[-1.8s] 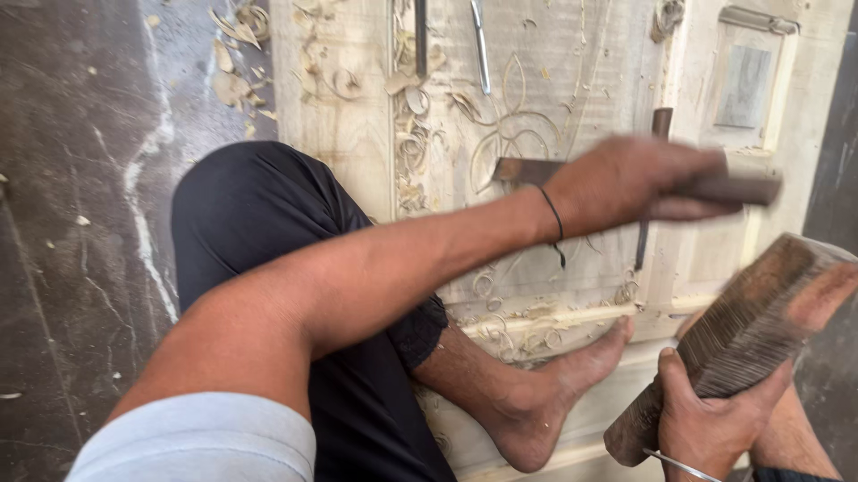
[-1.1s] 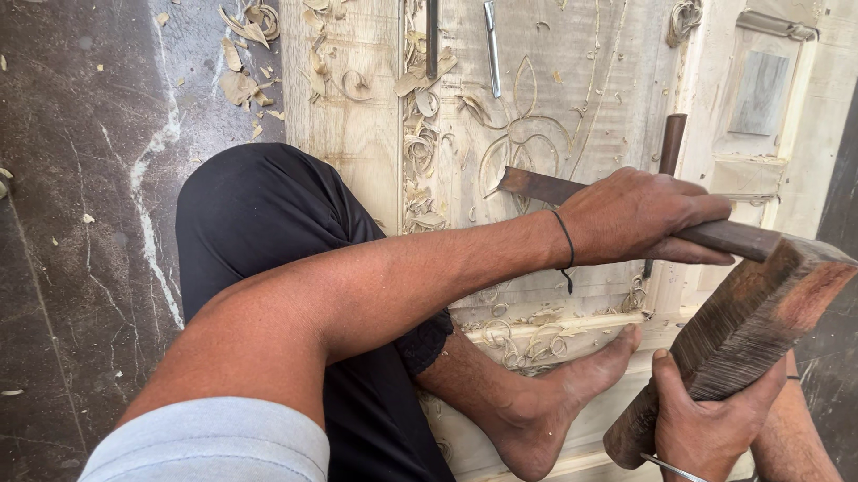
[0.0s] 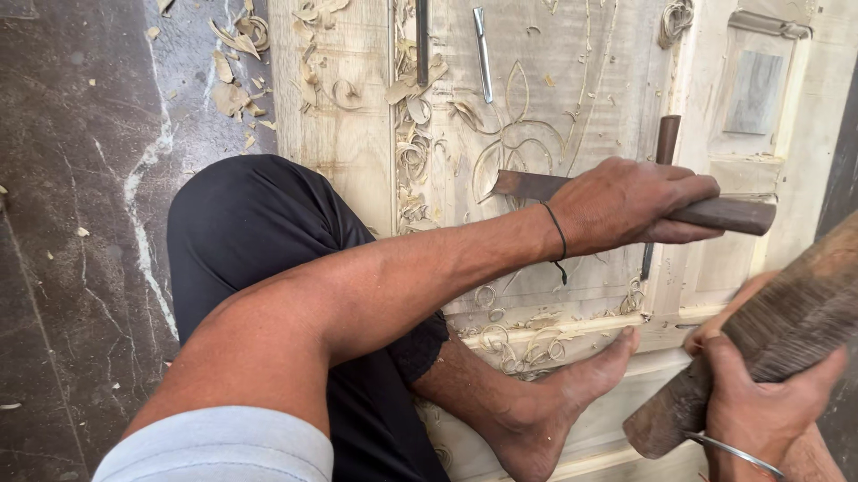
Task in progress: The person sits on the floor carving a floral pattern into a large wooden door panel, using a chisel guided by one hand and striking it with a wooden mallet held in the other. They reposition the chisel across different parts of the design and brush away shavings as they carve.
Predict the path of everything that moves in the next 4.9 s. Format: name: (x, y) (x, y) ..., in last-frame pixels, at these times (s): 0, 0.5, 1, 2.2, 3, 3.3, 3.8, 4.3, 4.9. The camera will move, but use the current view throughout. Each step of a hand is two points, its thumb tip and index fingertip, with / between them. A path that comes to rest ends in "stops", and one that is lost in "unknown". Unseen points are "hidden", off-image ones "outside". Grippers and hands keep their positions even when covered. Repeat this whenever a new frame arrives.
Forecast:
wide flat chisel with wooden handle: (633, 201) (639, 198) (640, 175) (498, 74) (457, 98) (461, 99) (476, 100) (455, 20) (467, 15)
wooden block mallet: (761, 335) (751, 324) (793, 296) (591, 295) (593, 295) (596, 297) (602, 293) (707, 155) outside
left hand: (709, 243)/(703, 208) (714, 243)/(708, 204) (717, 203)/(709, 167) outside/(512, 13) outside/(433, 33) outside/(439, 34) outside/(469, 16) outside/(466, 50) outside/(499, 38)
right hand: (707, 337)/(798, 318) (691, 335)/(783, 317) (731, 321)/(808, 295) (567, 302)/(614, 248) (568, 299)/(612, 250) (570, 299)/(615, 251) (575, 296)/(619, 250) (659, 217)/(750, 141) (849, 251)/(747, 223)

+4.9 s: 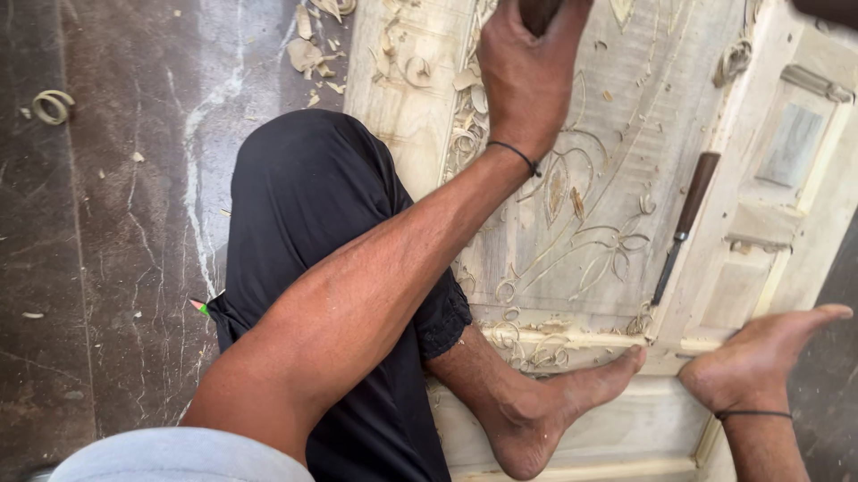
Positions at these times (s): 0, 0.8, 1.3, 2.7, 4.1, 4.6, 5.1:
wide flat chisel with wooden handle: (536, 19) (536, 10) (530, 14) (503, 61) (489, 97) (502, 80) (492, 29)
wooden block mallet: (828, 9) outside (816, 1) (803, 10) hidden (833, 85) (628, 240)
left hand: outside/(562, 47) outside/(547, 42) outside/(552, 45) outside/(526, 34) (513, 33)/(497, 81) (541, 13)/(525, 72) outside/(514, 0)
right hand: (852, 312)/(754, 271) (842, 303)/(737, 271) (840, 306)/(743, 280) (836, 298)/(732, 267) (828, 302)/(730, 268) (754, 110)/(775, 90) (601, 233)/(660, 205)

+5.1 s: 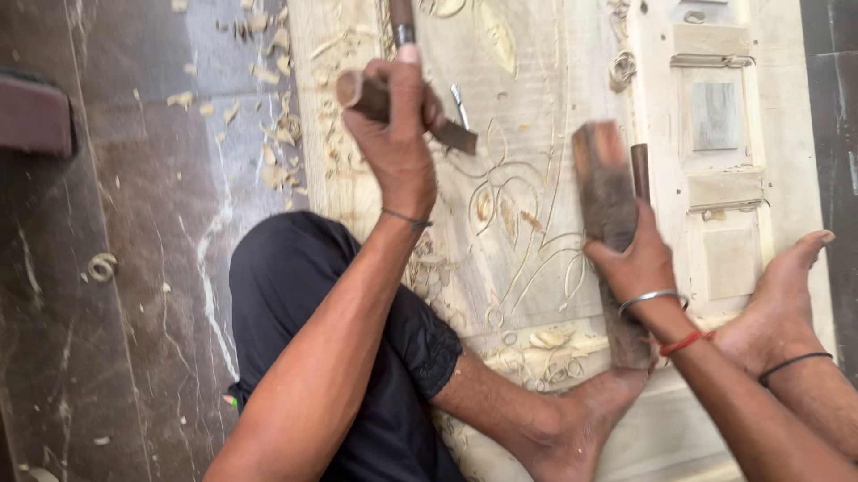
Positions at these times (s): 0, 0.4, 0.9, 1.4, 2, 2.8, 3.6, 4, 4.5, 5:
wide flat chisel with wooden handle: (409, 114) (442, 76) (443, 124) (457, 132) (471, 140) (479, 145) (499, 143) (495, 148) (494, 123) (491, 146)
wooden block mallet: (613, 241) (598, 242) (600, 219) (600, 219) (608, 250) (612, 253) hidden hidden hidden hidden
small silver metal rod: (460, 107) (463, 97) (467, 86) (501, 81) stops
left hand: (411, 67)/(419, 89) outside/(433, 14) outside/(449, 36) unknown
right hand: (589, 242)/(634, 201) (573, 213)/(598, 177) (477, 123)/(486, 116) (452, 223)/(449, 211) (605, 225)/(632, 204) (586, 273)/(632, 235) (823, 230)/(729, 249) stops

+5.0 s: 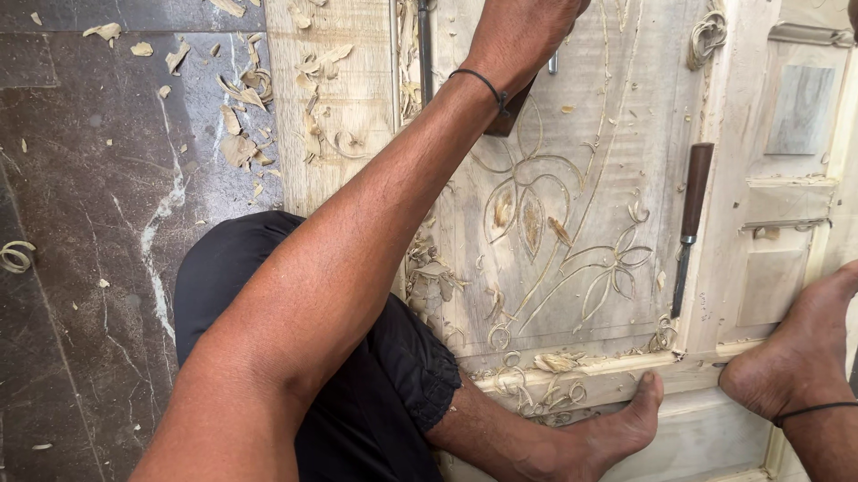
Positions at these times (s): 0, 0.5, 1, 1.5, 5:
wide flat chisel with wooden handle: (512, 107) (507, 112) (508, 108) (510, 113) (555, 106)
left hand: outside/(573, 11) (570, 8)/(573, 18) outside outside/(605, 11) (638, 24)/(632, 25)

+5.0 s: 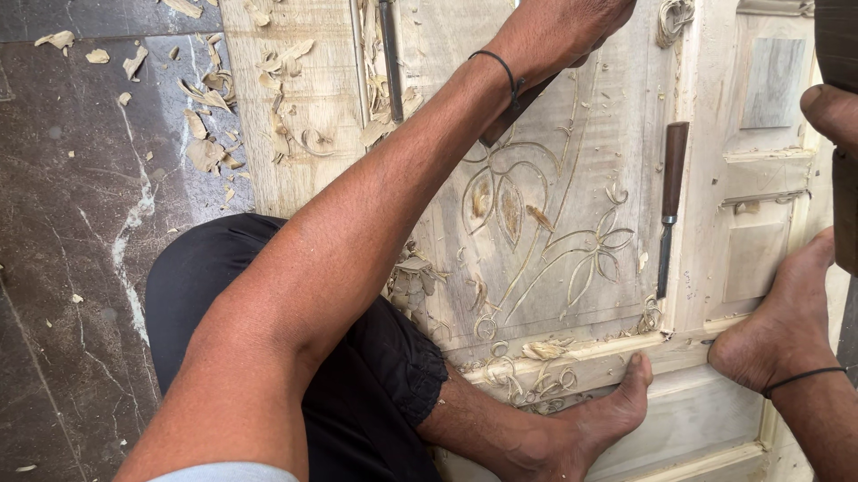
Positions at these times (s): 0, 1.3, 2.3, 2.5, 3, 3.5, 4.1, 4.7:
wide flat chisel with wooden handle: (534, 94) hidden (447, 207) (447, 217) (460, 196) (456, 221) (463, 192) (443, 201)
wooden block mallet: (841, 120) (621, 212) (565, 214) (577, 221) (545, 328) (550, 392) (566, 323) (578, 322)
right hand: (843, 231)/(737, 224) (590, 219)/(659, 154) (542, 225)/(592, 170) (551, 237)/(607, 169) (571, 392)/(560, 297) (585, 412)/(586, 343) (598, 395)/(585, 293) (597, 391)/(616, 285)

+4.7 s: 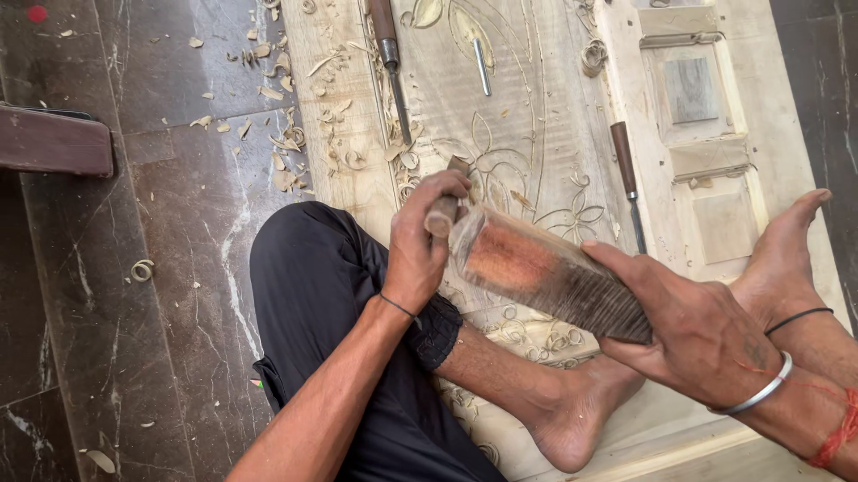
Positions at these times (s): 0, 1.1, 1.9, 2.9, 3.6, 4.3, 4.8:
wide flat chisel with wooden handle: (448, 197) (440, 185) (420, 190) (419, 190) (420, 186) (426, 177) (415, 132)
wooden block mallet: (574, 284) (529, 283) (521, 308) (513, 322) (496, 284) (494, 274) (587, 307)
left hand: (454, 196)/(459, 189) (453, 228)/(450, 203) (433, 203)/(437, 187) (430, 208)/(435, 189) (433, 208)/(432, 187) (428, 199)/(430, 175) (425, 123)/(409, 112)
right hand: (605, 347)/(594, 243) (559, 356)/(524, 252) (566, 376)/(532, 256) (556, 394)/(524, 272) (532, 350)/(505, 229) (538, 338)/(513, 222) (553, 301)/(591, 254)

